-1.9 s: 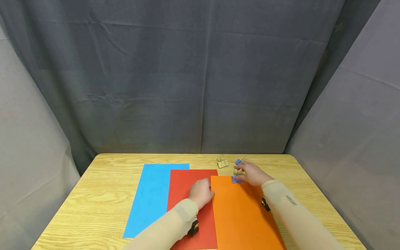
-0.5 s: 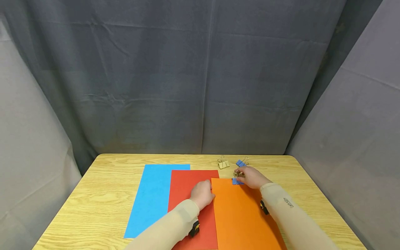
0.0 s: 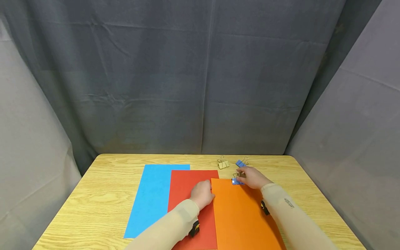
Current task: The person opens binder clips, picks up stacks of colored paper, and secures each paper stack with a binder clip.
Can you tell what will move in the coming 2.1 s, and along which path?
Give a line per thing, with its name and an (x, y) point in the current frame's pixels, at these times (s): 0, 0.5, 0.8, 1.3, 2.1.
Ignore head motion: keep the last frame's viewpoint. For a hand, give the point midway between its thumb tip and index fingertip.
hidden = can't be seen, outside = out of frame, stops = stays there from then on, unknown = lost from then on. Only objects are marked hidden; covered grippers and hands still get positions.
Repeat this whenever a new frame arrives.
left hand: (218, 192) (219, 190) (219, 185) (215, 180) (209, 179)
right hand: (241, 173) (245, 168) stops

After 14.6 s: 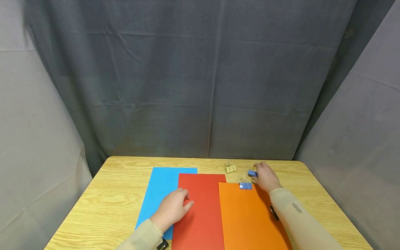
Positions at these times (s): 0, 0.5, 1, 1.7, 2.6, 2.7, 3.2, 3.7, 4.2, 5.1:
blue binder clip: (253, 173) (254, 169) (251, 165) (247, 165) (246, 168) (246, 168) (246, 168) (245, 168) stops
left hand: (196, 201) (196, 201) (196, 200) (196, 201) (196, 201) (196, 201) (196, 200) (193, 196) (190, 190) (186, 182)
right hand: (257, 171) (258, 166) (259, 163) (257, 162) (257, 164) (257, 164) (257, 164) (257, 164) (256, 164) (254, 163)

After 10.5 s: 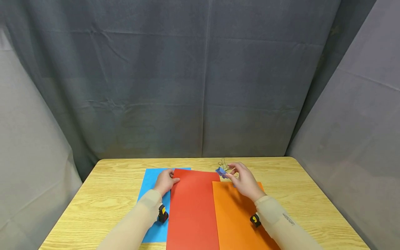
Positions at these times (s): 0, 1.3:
blue binder clip: (222, 172) (213, 171)
right hand: (232, 169) (220, 168)

